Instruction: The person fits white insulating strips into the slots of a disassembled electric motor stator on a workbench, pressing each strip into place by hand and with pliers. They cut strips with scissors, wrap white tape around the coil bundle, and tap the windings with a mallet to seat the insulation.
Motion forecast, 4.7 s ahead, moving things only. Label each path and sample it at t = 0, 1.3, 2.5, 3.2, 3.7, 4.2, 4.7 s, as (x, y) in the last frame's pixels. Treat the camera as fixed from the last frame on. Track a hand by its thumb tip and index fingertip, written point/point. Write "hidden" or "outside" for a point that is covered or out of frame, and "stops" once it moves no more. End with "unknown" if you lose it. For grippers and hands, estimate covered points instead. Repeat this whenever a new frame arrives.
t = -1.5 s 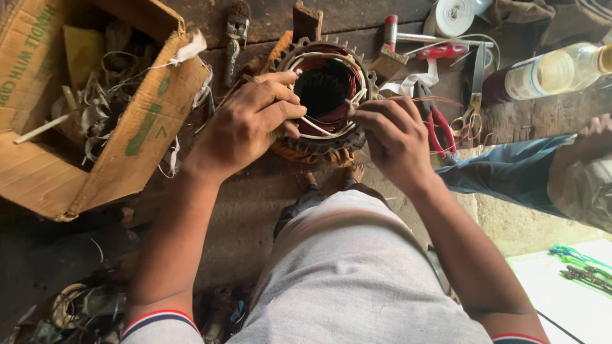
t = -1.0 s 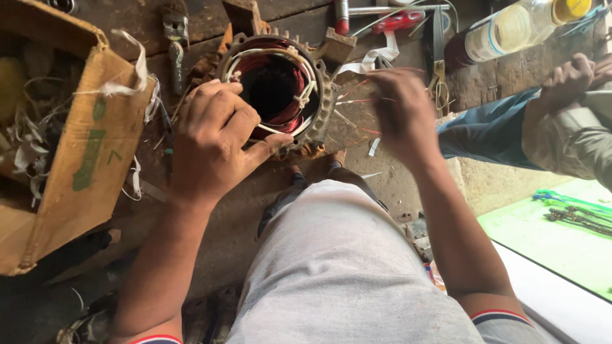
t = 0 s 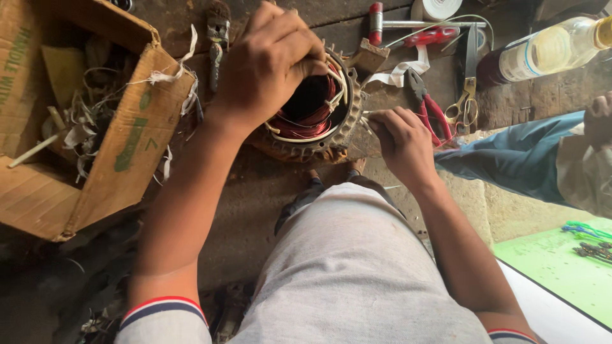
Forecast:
motor stator with copper windings: (306, 105) (306, 100) (303, 101) (295, 102) (297, 98) (295, 97) (300, 96)
left hand: (327, 70)/(312, 58) (326, 59)/(320, 46) (315, 65)/(333, 54) (300, 68)/(331, 64) (311, 58)/(332, 59) (307, 66)/(332, 45) (322, 57)/(333, 52)
right hand: (374, 125)/(373, 117) (373, 129)/(366, 119) (340, 100)/(350, 72) (340, 114)/(355, 79) (325, 110)/(340, 72) (328, 111)/(340, 70) (325, 116)/(345, 62)

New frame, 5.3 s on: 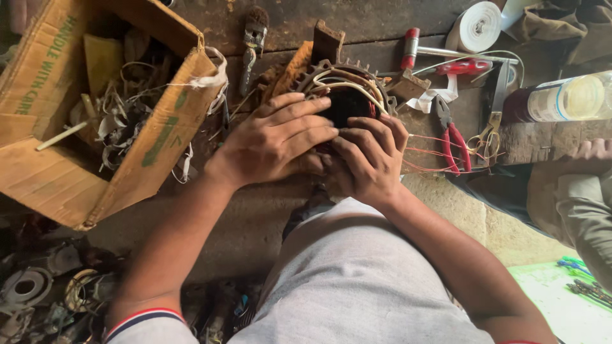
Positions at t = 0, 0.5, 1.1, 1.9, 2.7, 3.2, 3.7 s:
motor stator with copper windings: (342, 113) (338, 113) (347, 117) (351, 120) (355, 124) stops
roll of white tape: (477, 27) (477, 27) (477, 27) (477, 27) (502, 22) outside outside
left hand: (325, 154)/(334, 131) (322, 153)/(325, 133) (346, 164)/(356, 148) (358, 161)/(364, 148) (380, 212)/(370, 198) (479, 168)/(458, 137) (607, 163)/outside
right hand: (328, 153)/(335, 137) (319, 160)/(333, 137) (367, 166)/(368, 140) (375, 158)/(378, 140) (483, 24)/outside outside outside

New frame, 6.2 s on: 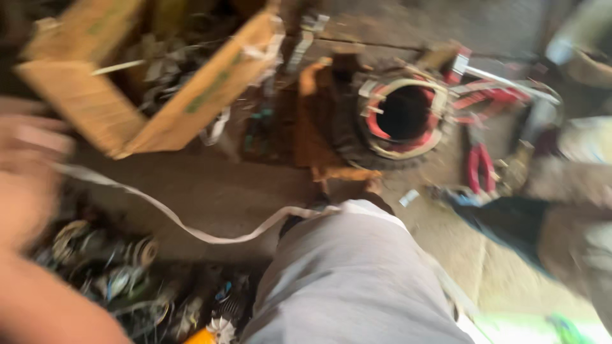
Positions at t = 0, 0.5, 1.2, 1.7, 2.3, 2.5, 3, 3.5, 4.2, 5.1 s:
roll of white tape: hidden (551, 238) (481, 180) (507, 140) (511, 132) stops
brass-handled scissors: (521, 153) (521, 153) (521, 153) (527, 171) (534, 180) (541, 180) (523, 181) (526, 182) (540, 155) (523, 161)
cut length of white tape: hidden hidden hidden hidden hidden hidden (538, 164) (502, 153) (448, 190) (332, 180)
right hand: (513, 232)/(579, 220) (532, 249)/(609, 216) (527, 171)/(542, 166) (551, 172)/(548, 176) outside/(564, 208) outside/(578, 211) (611, 204)/(551, 215) (555, 190)/(550, 202) (546, 170)/(554, 164) (457, 185)/(459, 173)

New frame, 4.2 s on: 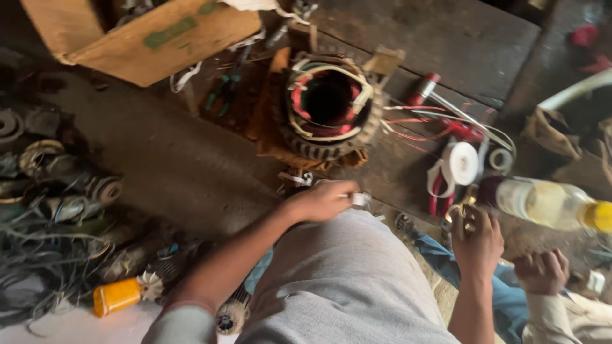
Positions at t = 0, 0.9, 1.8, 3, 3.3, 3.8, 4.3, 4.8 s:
cut length of white tape: (358, 199) (256, 157) (168, 145) (187, 124) (238, 153) (253, 171) (315, 198) (384, 207)
thin wire lacing needle: hidden (175, 56) (215, 200) (309, 192) (240, 191) (260, 191) (332, 207) (395, 213)
left hand: (350, 201)/(354, 199) (177, 55)/(169, 55) (166, 201)/(164, 198) (195, 138)/(199, 136) (230, 187)/(234, 175) (249, 188)/(253, 177) (300, 190)/(302, 175) (358, 209)/(368, 212)
right hand: (454, 208)/(464, 204) (352, 188)/(358, 178) (266, 208)/(269, 201) (317, 206)/(317, 197) (254, 200)/(259, 197) (272, 198)/(282, 188) (328, 201)/(329, 198) (374, 214)/(393, 196)

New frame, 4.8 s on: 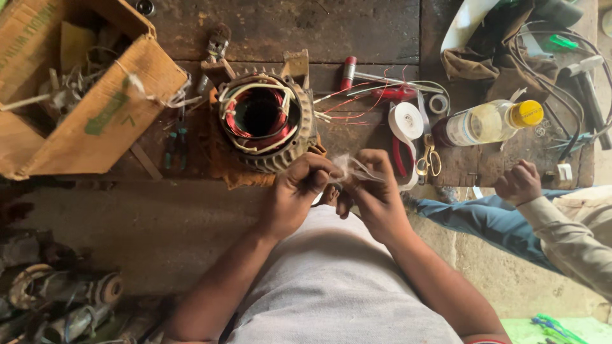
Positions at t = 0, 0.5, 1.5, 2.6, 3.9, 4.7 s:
motor stator with copper windings: (262, 117) (262, 117) (262, 117) (275, 112) (251, 104) (271, 109)
cut length of white tape: (350, 169) (362, 193) (333, 190) hidden hidden (276, 173)
thin wire lacing needle: (363, 172) (344, 190) hidden (256, 87) hidden hidden
left hand: (326, 178)/(337, 178) (335, 173)/(346, 177) (314, 181)/(312, 176) (245, 135)/(244, 120) (254, 140)/(257, 129) (253, 179)/(263, 182)
right hand: (346, 181)/(356, 159) (384, 194)/(381, 187) (357, 165)/(333, 137) (283, 89)/(264, 73) (251, 106)/(253, 103) (292, 314)/(276, 308)

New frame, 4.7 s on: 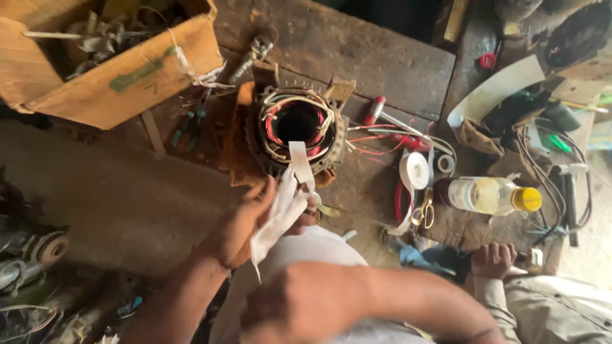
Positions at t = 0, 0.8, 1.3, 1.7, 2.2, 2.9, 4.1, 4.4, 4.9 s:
motor stator with copper windings: (296, 129) (296, 129) (291, 127) (276, 120) stops
cut length of white tape: (292, 196) (273, 190) (277, 167) (177, 171) (196, 200) (217, 190) (289, 150) (296, 142) (269, 154)
left hand: (263, 192)/(272, 199) (219, 228)/(186, 211) (276, 182)/(229, 134) (64, 207)/(54, 200) (1, 231)/outside (111, 220)/(118, 221) (249, 169)/(243, 164) (244, 165)/(239, 160) (247, 162)/(244, 154)
right hand: (278, 343)/(263, 334) (344, 56)/(346, 41) (348, 98)/(345, 91) (324, 163)/(325, 148) (260, 168)/(278, 151) (288, 175)/(294, 161) (292, 148)/(279, 143) (294, 137)/(284, 124) (260, 156)/(265, 149)

